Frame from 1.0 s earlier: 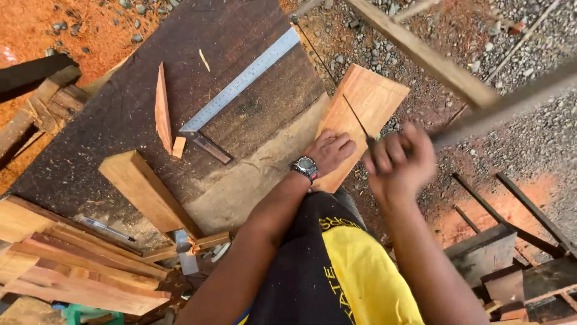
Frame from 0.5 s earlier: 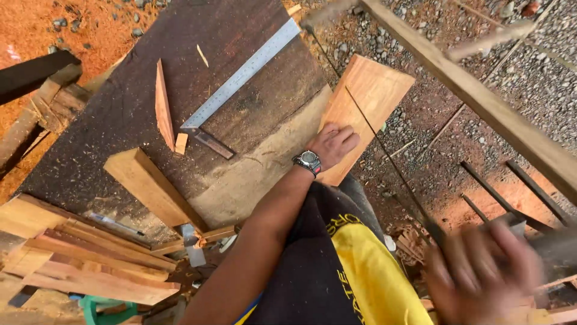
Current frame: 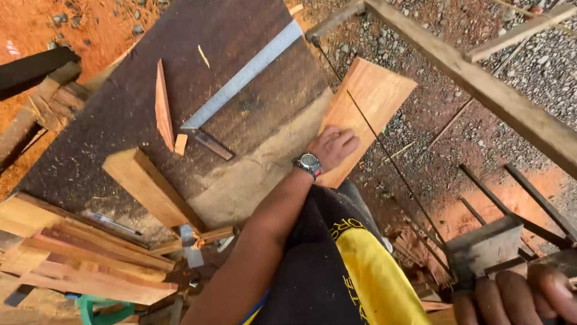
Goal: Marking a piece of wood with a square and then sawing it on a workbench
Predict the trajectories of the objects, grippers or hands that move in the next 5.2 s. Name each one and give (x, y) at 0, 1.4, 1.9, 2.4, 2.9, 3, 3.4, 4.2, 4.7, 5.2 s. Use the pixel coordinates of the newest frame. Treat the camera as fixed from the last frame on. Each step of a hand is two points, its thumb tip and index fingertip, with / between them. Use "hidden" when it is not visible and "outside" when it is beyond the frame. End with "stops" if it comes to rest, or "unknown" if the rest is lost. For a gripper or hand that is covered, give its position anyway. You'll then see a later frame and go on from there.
wooden frame saw: (478, 90) (486, 72) (453, 73) (439, 62) (422, 46) (424, 57) outside outside outside outside
wide wooden board with a curved edge: (362, 120) (363, 111) (362, 124) (362, 121) (356, 113) (356, 118) (362, 114) (359, 115) (328, 124) (328, 123)
left hand: (348, 140)/(349, 142) (350, 135)/(354, 139) (356, 141)/(356, 138) (357, 138)/(355, 138) (356, 134)/(352, 137) (358, 137)/(355, 138) (359, 132)/(357, 133) (386, 59)/(371, 53) (356, 88)/(344, 75) (346, 91)/(341, 93)
right hand: (477, 175)/(474, 213) (485, 145)/(483, 187) (461, 110)/(451, 135) (435, 97)/(427, 118) (406, 69)/(404, 86) (415, 78)/(415, 96) outside/(551, 227) outside outside (562, 247)/(575, 262)

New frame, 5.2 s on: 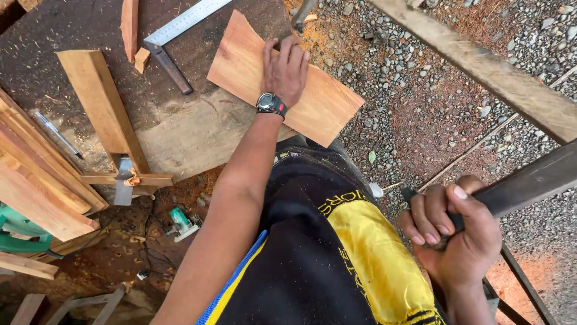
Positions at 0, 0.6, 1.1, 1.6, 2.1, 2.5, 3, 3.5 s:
wooden frame saw: (482, 77) (467, 67) (430, 50) (410, 31) (404, 26) (430, 29) (478, 148) (412, 206)
left hand: (306, 54)/(302, 57) (306, 52)/(303, 57) (306, 53)/(303, 57) (306, 51)/(303, 56) (306, 52)/(303, 57) (309, 48)/(305, 53) (332, 82)/(327, 63) (325, 110)/(322, 91)
right hand: (454, 192)/(461, 204) (493, 236)/(491, 258) (412, 148)/(422, 164) (382, 97)/(388, 119) (376, 86)/(384, 111) (415, 101)/(415, 131) (439, 212)/(427, 223) (394, 219)/(389, 231)

